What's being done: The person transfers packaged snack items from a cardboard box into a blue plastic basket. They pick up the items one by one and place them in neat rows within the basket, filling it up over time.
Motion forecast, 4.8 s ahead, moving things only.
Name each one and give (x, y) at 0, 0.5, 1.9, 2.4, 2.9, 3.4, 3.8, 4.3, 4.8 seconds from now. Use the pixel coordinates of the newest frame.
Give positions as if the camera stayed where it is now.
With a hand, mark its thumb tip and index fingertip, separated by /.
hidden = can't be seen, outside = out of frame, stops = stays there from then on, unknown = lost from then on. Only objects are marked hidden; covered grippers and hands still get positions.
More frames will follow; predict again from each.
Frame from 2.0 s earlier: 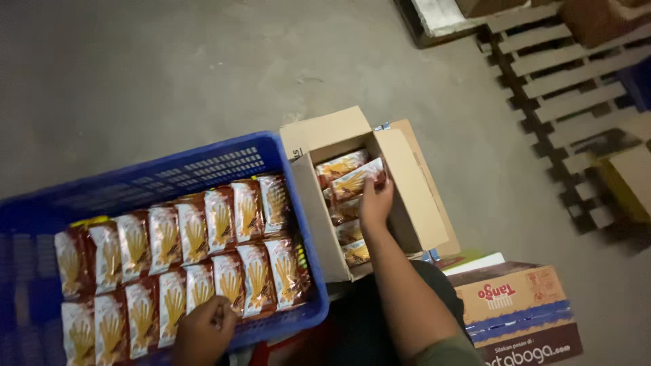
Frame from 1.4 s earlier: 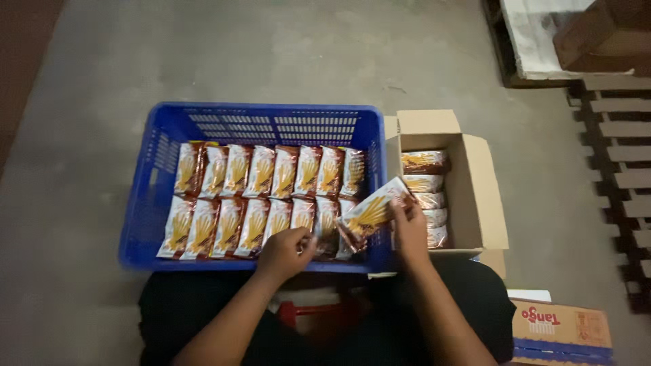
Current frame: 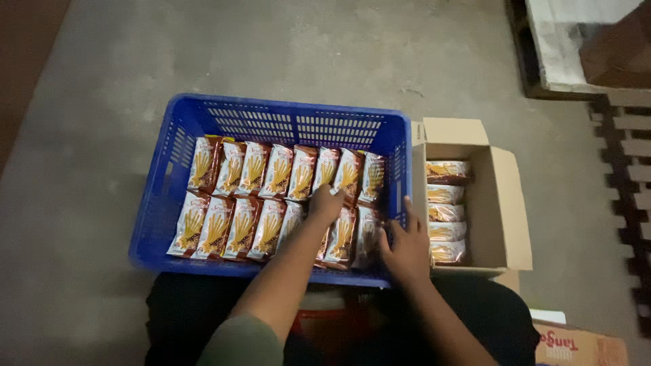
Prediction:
white and brown snack packet: (448, 171) (448, 171) (448, 171) (448, 171) (448, 171) (446, 166) (486, 167) (378, 242) (356, 235)
left hand: (340, 187)/(330, 187) (346, 193)/(329, 186) (343, 254)/(342, 250) (341, 255)/(336, 256) unknown
right hand: (382, 230)/(388, 228) (378, 229)/(387, 232) (382, 240)/(387, 231) (428, 211)/(423, 203) (462, 175)/(450, 178) (456, 171)/(442, 184) (488, 180)/(477, 186) (395, 240)/(392, 230) (394, 249)/(413, 234)

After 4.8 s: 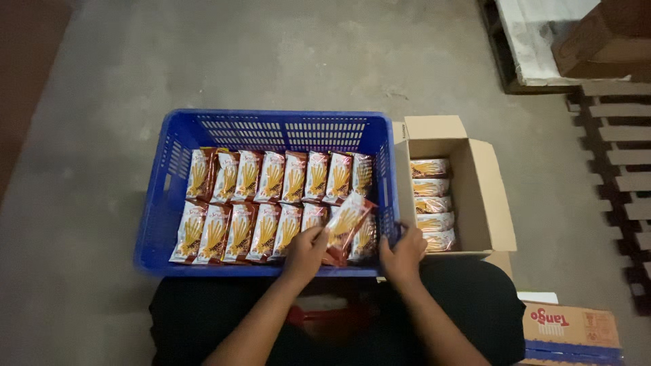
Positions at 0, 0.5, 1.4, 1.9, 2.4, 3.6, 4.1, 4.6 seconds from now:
white and brown snack packet: (346, 226) (364, 165) (363, 171) (361, 177) stops
left hand: (328, 230)/(332, 244) (354, 171)/(354, 187) (365, 190)/(367, 172) (376, 217)/(360, 182) (362, 222)/(346, 190) (354, 238)/(352, 212) (348, 240)/(348, 231) (343, 243)/(341, 241)
right hand: (385, 239)/(401, 224) (382, 240)/(400, 223) (382, 240)/(400, 223) (382, 240)/(399, 224) (382, 238)/(398, 221) (381, 239)/(398, 220) (381, 238)/(397, 220) (392, 224)/(396, 221)

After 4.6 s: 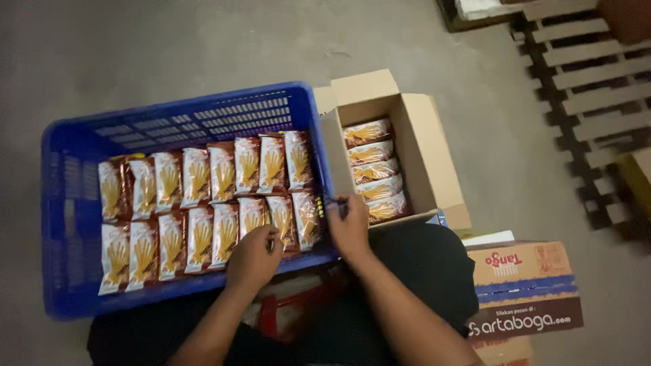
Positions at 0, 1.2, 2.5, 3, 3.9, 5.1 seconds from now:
white and brown snack packet: (366, 132) (369, 117) (140, 274) (106, 240) (101, 256) (107, 256)
left hand: (278, 239)/(278, 235) (272, 244)/(271, 248) (142, 290)/(150, 271) (115, 264)/(121, 260) (142, 269)/(124, 247) (203, 254)/(202, 257)
right hand: (332, 205)/(336, 200) (383, 115)/(379, 123) (324, 239)/(321, 224) (328, 226)/(325, 216) (329, 226)/(327, 219) (288, 243)/(284, 234)

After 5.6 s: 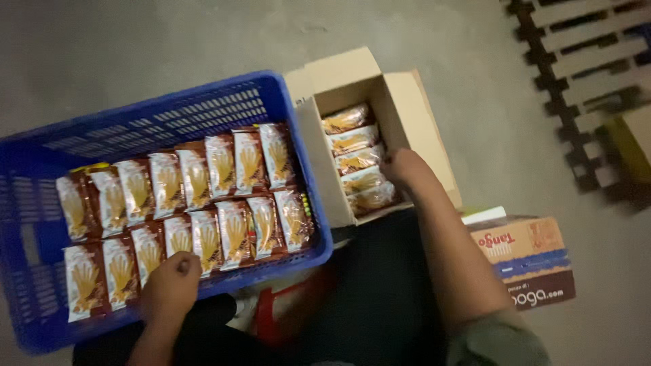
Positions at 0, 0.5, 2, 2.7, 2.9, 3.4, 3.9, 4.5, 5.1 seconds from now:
white and brown snack packet: (372, 200) (372, 200) (324, 254) (241, 300) (170, 273) (127, 259) (136, 255) (133, 258) (118, 260)
left hand: (192, 261)/(198, 269) (191, 262)/(200, 263) (196, 269)/(195, 265) (215, 333)/(223, 311) (161, 303)/(157, 288) (106, 289)/(116, 280) (112, 277)/(118, 272) (108, 287)/(120, 278) (121, 282)/(118, 249)
right hand: (379, 165)/(389, 166) (379, 187)/(381, 189) (324, 216)/(327, 222) (255, 260)/(247, 240) (276, 265)/(270, 247) (274, 263)/(279, 262) stops

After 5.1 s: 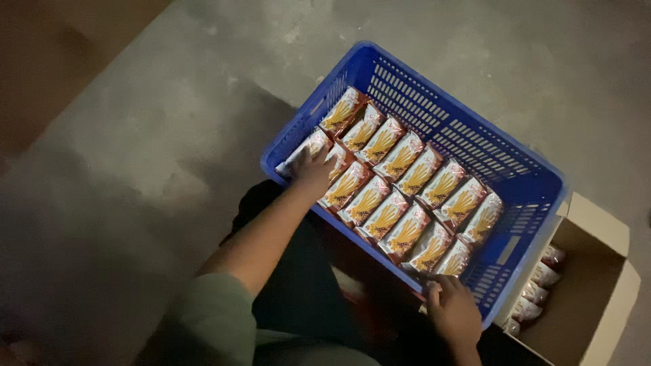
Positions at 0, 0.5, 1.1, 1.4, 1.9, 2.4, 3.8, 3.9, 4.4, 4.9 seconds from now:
white and brown snack packet: hidden hidden (520, 303) (520, 303) (520, 303) (533, 294) (412, 255) (391, 217) (351, 179) (347, 182)
left hand: (320, 178)/(336, 158) (346, 209)/(350, 200) (397, 245)/(387, 239) (405, 234)/(387, 230) (407, 224)/(387, 238) (407, 222)/(388, 235) (385, 260)/(381, 241) (367, 232)/(373, 217) (339, 187)/(333, 186) (324, 189)/(328, 184)
right hand: (434, 283)/(427, 281) (433, 281)/(424, 281) (471, 285)/(464, 287) (596, 321)/(580, 314) (536, 308)/(512, 305) (538, 297)/(527, 300) (455, 274)/(451, 252) (436, 277)/(446, 257) (435, 284)/(434, 276) (434, 285)/(433, 275)

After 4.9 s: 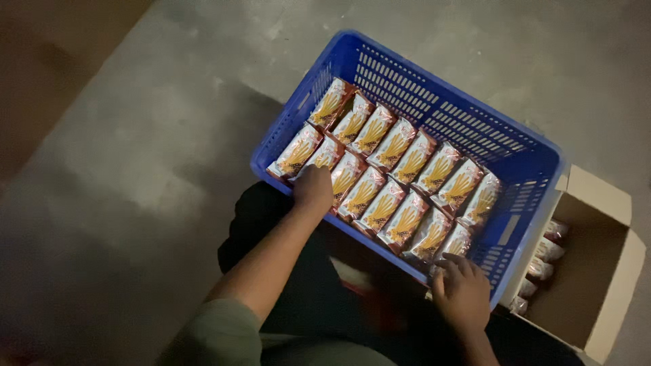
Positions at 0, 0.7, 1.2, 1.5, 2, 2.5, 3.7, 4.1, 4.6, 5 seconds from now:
white and brown snack packet: (539, 268) (539, 268) (539, 268) (539, 268) (539, 268) (539, 268) (570, 263) (559, 287) (450, 280) (409, 212)
left hand: (320, 187)/(324, 182) (328, 191)/(348, 174) (355, 193)/(356, 190) (392, 228)/(391, 232) (406, 228)/(388, 225) (413, 215)/(396, 233) (405, 213)/(385, 228) (399, 215)/(386, 226) (421, 287)/(416, 270) (384, 224)/(386, 212)
right hand: (438, 274)/(436, 264) (436, 273)/(436, 262) (435, 270)/(434, 267) (431, 277)/(434, 268) (574, 291)/(566, 284) (543, 278)/(539, 276) (589, 266)/(575, 257) (579, 273)/(565, 271) (471, 264)/(464, 257) (440, 268)/(456, 245)

